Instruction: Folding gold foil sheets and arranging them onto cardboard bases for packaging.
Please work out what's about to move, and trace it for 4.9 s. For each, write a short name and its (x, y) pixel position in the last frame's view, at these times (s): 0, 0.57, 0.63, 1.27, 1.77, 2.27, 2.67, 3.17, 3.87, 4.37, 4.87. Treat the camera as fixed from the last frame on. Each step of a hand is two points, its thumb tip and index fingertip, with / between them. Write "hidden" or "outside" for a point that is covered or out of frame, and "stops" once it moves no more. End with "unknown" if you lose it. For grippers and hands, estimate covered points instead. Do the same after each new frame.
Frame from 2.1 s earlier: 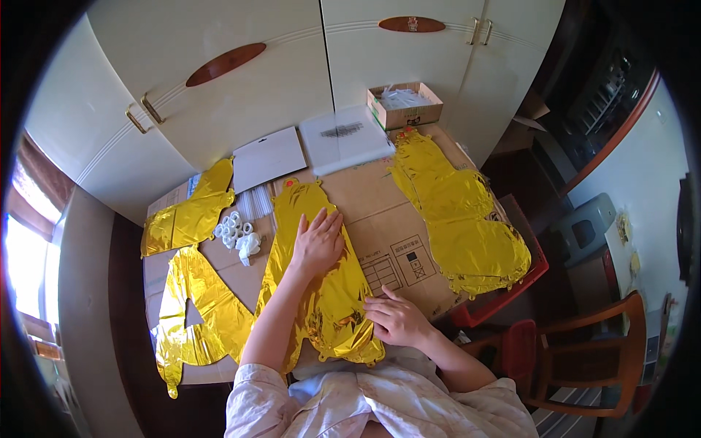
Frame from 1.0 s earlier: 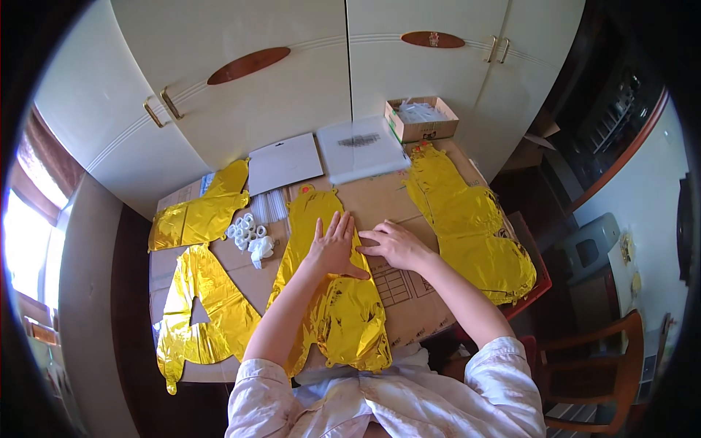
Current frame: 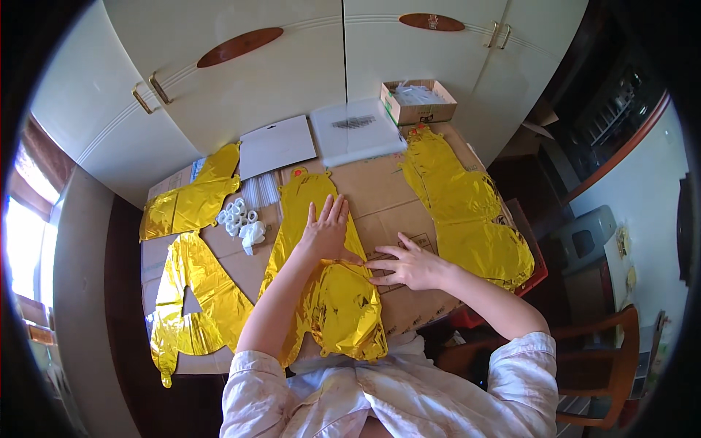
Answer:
right hand: (398, 277)/(372, 283) (401, 291)/(378, 297) (402, 293)/(379, 299) (405, 303)/(381, 309) (406, 304)/(379, 309) (405, 307)/(379, 310) (399, 300)/(379, 301) (312, 307)/(298, 289) (338, 306)/(320, 290) (392, 355)/(390, 360) (388, 347)/(389, 360)

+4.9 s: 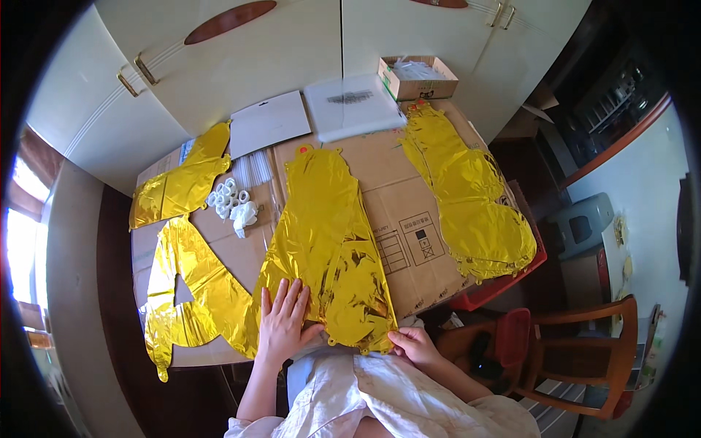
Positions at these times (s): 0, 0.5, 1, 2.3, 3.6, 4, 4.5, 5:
right hand: (388, 332)/(389, 346) (405, 318)/(406, 317) (365, 238)/(363, 210) (361, 246)/(359, 218) (365, 258)/(357, 236) (370, 242)/(366, 223) (371, 267)/(368, 234) (379, 294)/(372, 250)

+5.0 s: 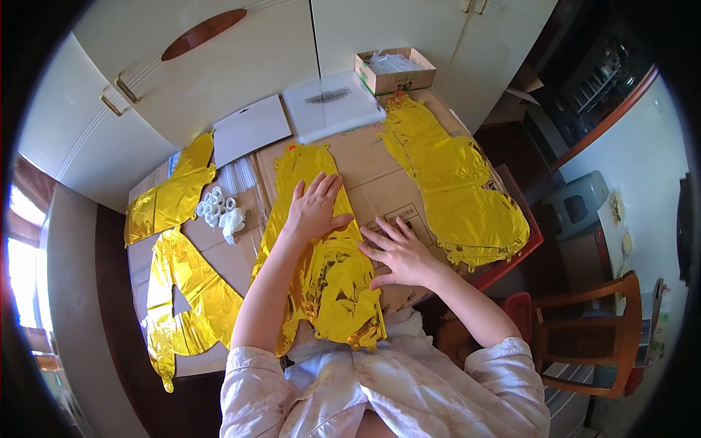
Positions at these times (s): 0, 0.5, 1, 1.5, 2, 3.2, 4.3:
right hand: (371, 289)/(361, 245) (377, 298)/(364, 252) (372, 322)/(370, 300) (368, 325)/(365, 307) (380, 304)/(372, 293) (393, 292)/(379, 291) (378, 258)/(365, 256)

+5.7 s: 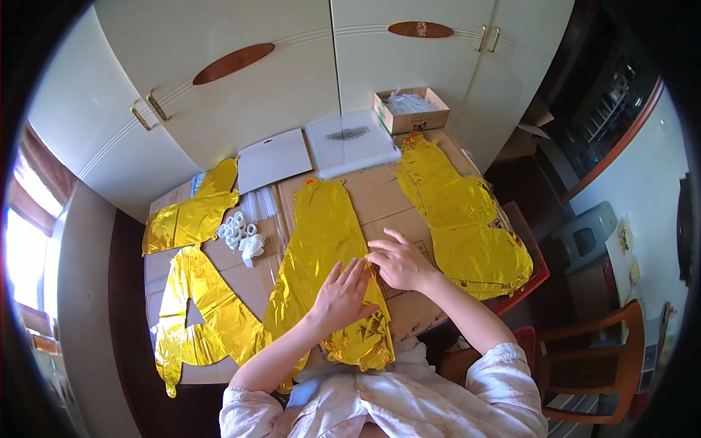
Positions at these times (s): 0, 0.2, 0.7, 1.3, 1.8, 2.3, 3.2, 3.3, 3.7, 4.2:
left hand: (374, 300)/(364, 258) (377, 310)/(366, 269) (379, 312)/(366, 270) (362, 311)/(347, 273) (318, 345)/(307, 318) (319, 345)/(319, 319) (317, 300)/(301, 271) (318, 294)/(302, 265) (317, 296)/(303, 267) (314, 288)/(298, 258)
right hand: (378, 265)/(373, 259) (374, 258)/(368, 251) (371, 237)/(363, 227) (372, 235)/(365, 222) (374, 376)/(357, 369) (386, 364)/(383, 360) (367, 250)/(372, 223) (364, 249)/(369, 222) unknown

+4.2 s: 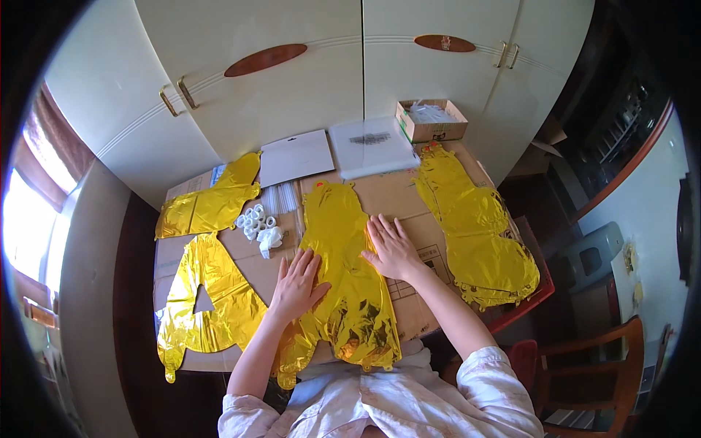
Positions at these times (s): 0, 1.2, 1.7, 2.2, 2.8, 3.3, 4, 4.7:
stack of gold foil letter balloons: (344, 274) (332, 273) (338, 273) (339, 275) (330, 275) (350, 271) (367, 265) (372, 266)
left hand: (328, 285)/(314, 254) (284, 327)/(258, 303) (283, 369)/(258, 360) (278, 378)/(274, 383) (288, 369)/(266, 361) (355, 362)/(346, 358) (399, 341)/(395, 330) (352, 285)/(335, 248)
right hand: (363, 252)/(371, 220) (360, 268)/(354, 240) outside outside (366, 327)/(352, 318) (344, 298)/(330, 284) (383, 290)/(386, 275) (391, 292)/(384, 290)

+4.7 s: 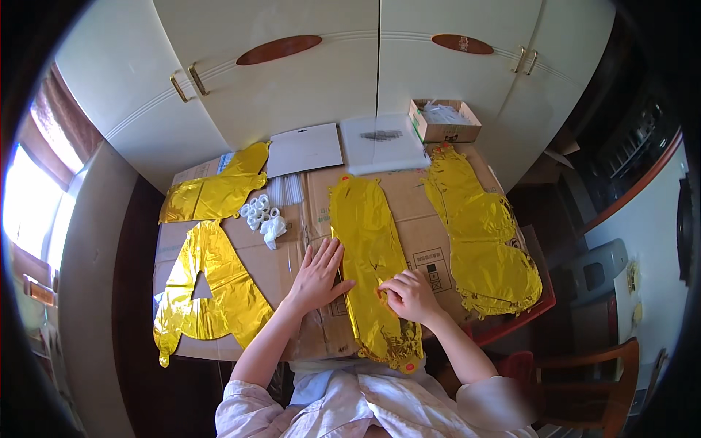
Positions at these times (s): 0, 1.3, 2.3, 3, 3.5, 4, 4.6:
left hand: (352, 282)/(338, 244) (344, 285)/(334, 230) (344, 286)/(334, 229) (347, 287)/(336, 229) (351, 285)/(333, 226) (346, 244)/(316, 206) (327, 219)/(304, 195)
right hand: (390, 292)/(384, 290) (389, 293)/(381, 290) (364, 312)/(346, 302) (364, 341)/(349, 333) (367, 347)/(350, 342) stops

